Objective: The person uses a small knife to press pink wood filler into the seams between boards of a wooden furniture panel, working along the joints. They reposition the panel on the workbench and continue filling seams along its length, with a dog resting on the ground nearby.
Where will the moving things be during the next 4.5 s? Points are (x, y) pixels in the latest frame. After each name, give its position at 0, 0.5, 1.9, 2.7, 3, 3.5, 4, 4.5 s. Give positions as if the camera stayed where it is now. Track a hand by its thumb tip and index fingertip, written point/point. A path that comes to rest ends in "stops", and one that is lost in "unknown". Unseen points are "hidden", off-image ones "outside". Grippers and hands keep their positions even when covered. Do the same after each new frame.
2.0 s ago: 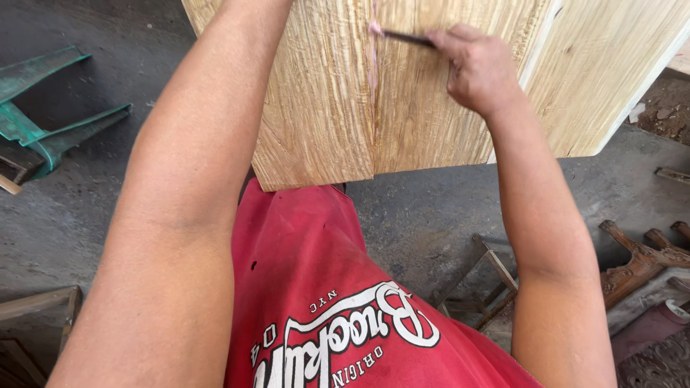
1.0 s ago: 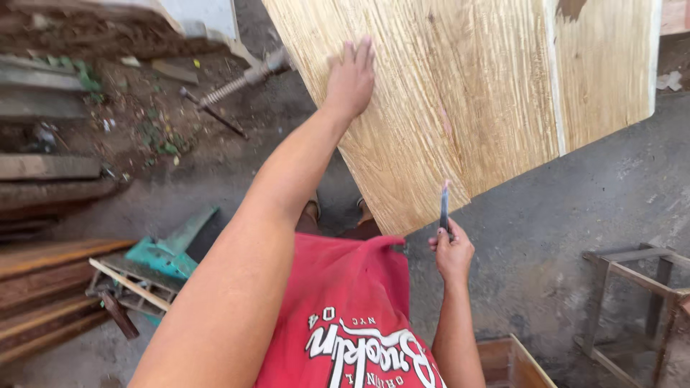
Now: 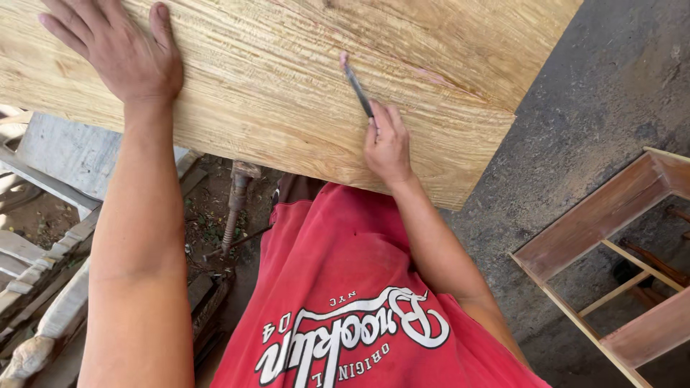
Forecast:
small knife with dark handle: (360, 93) (390, 84) (424, 92) (423, 96) (439, 105) (420, 121) (413, 118) (358, 89)
left hand: (157, 2)/outside (162, 11)/outside (162, 27)/outside (166, 28)/outside (166, 23)/outside stops
right hand: (374, 121)/(371, 98) (401, 123)/(408, 86) (447, 121)/(433, 97) (437, 132)/(432, 103) (451, 142)/(446, 114) (420, 158)/(426, 134) (408, 138)/(416, 119) (360, 124)/(367, 98)

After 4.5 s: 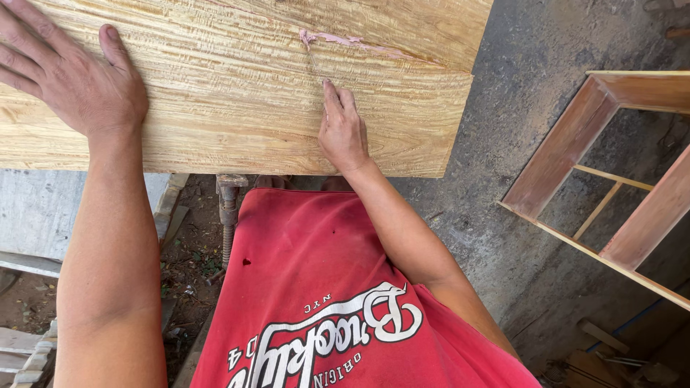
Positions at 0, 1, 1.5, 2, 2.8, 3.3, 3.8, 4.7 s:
small knife with dark handle: (317, 73) (322, 77) (300, 70) (324, 73) (268, 49) (315, 45) (298, 35) (219, 24)
left hand: (110, 52)/(14, 16) (106, 40)/(7, 4) (101, 17)/outside unknown
right hand: (329, 107)/(328, 80) (338, 106)/(345, 81) (314, 107)/(314, 71) (340, 102)/(337, 72) (295, 86)/(289, 45) (318, 78)/(320, 44) (308, 71)/(302, 28) (255, 64)/(240, 11)

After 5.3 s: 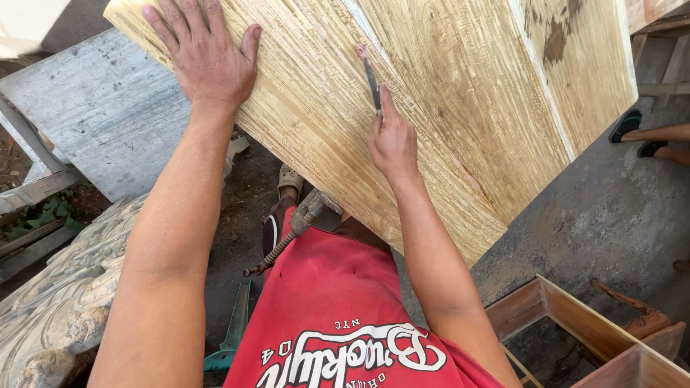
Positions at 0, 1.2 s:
small knife with dark handle: (372, 83) (403, 80)
right hand: (386, 120)/(394, 89) (409, 116)/(403, 95)

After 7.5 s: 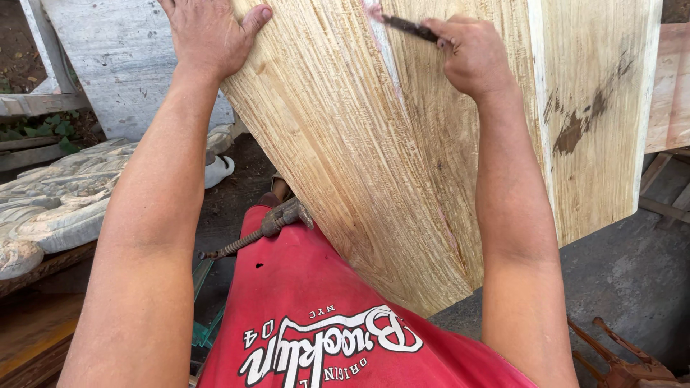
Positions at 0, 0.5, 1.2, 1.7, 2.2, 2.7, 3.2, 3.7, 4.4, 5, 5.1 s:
small knife with dark handle: (410, 27) (411, 48) outside outside outside outside outside outside outside outside outside
right hand: (432, 34)/(420, 21) (450, 50)/(428, 46) outside outside outside outside outside outside outside outside outside

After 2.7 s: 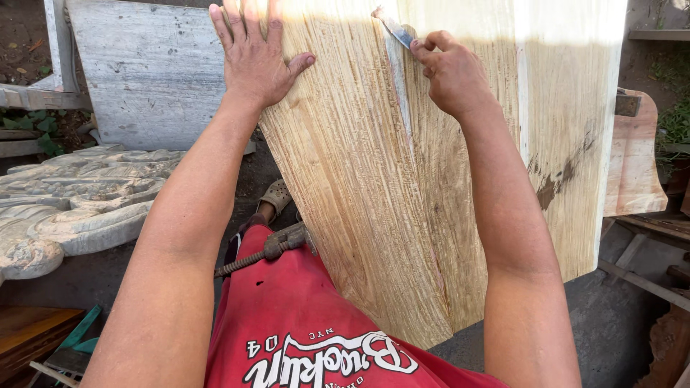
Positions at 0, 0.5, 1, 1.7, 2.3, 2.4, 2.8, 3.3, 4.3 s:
small knife with dark handle: (402, 37) (408, 12) (392, 22) (397, 33) outside (396, 2) outside (381, 19) (390, 29)
left hand: (315, 54)/outside (314, 58)/outside (313, 61)/outside (321, 56)/outside (322, 56)/outside (321, 54)/outside (320, 63)/outside (302, 74)/(264, 6) (290, 67)/(264, 44)
right hand: (432, 62)/(413, 46) (427, 46)/(412, 26) (415, 54)/(399, 31) (423, 58)/(406, 45) (429, 26)/(419, 7) (417, 30)/(405, 13) (420, 30)/(407, 13) (401, 40)/(395, 15) (415, 53)/(397, 25)

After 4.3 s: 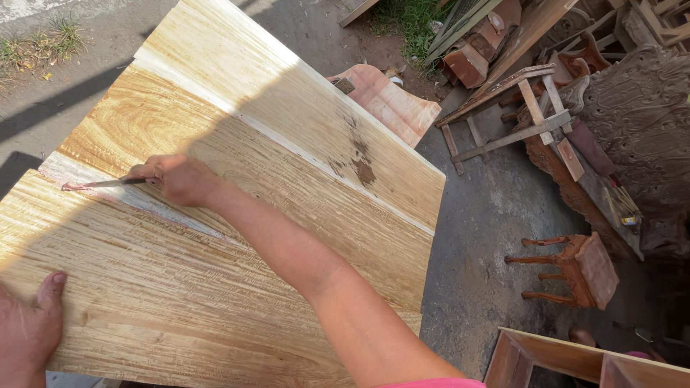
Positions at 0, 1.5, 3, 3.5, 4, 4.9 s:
small knife with dark handle: (113, 182) (420, 359) (445, 326) (462, 258) (451, 317) (400, 291)
light wooden panel of joined boards: (232, 194) (273, 242) (284, 218) (356, 189) (292, 205) (343, 228)
left hand: (66, 274)/(17, 281) (57, 268)/outside unknown
right hand: (155, 179)/(117, 176) (407, 362)/(405, 366) (425, 312)/(429, 317) (445, 252)/(448, 251) (437, 325)/(433, 315) (397, 311)/(390, 301)

